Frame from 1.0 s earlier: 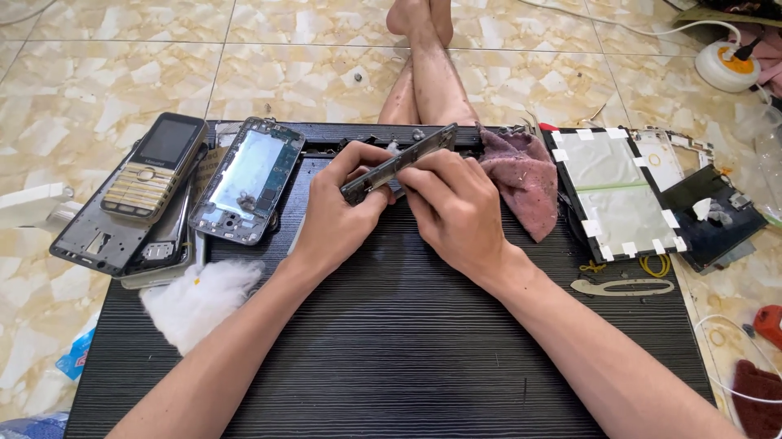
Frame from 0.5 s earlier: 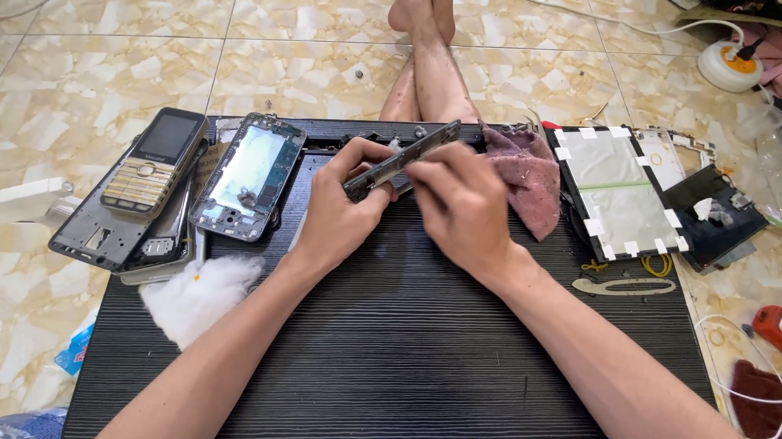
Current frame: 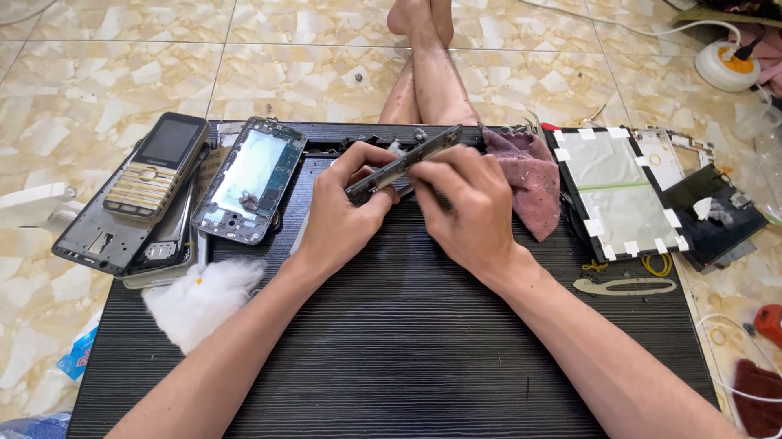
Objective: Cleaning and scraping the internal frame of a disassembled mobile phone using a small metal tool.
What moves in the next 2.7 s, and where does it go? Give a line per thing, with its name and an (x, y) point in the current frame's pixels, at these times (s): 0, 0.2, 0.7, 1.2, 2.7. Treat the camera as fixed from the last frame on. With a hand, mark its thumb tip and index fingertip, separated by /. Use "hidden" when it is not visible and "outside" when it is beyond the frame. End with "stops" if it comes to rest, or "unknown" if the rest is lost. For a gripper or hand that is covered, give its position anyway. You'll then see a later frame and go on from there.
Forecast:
grey metal phone inner frame: (404, 162) (403, 161) (400, 161) (400, 162) (416, 194)
small metal scraping tool: (437, 198) hidden hidden hidden (485, 210)
left hand: (385, 191)/(402, 164) (384, 190)/(400, 163) (383, 190)/(399, 162) (382, 191)/(397, 164) (415, 204)/(404, 172)
right hand: (415, 173)/(411, 173) (405, 175)/(399, 180) (399, 184)/(392, 185) (398, 185)/(390, 185) (443, 204)/(447, 199)

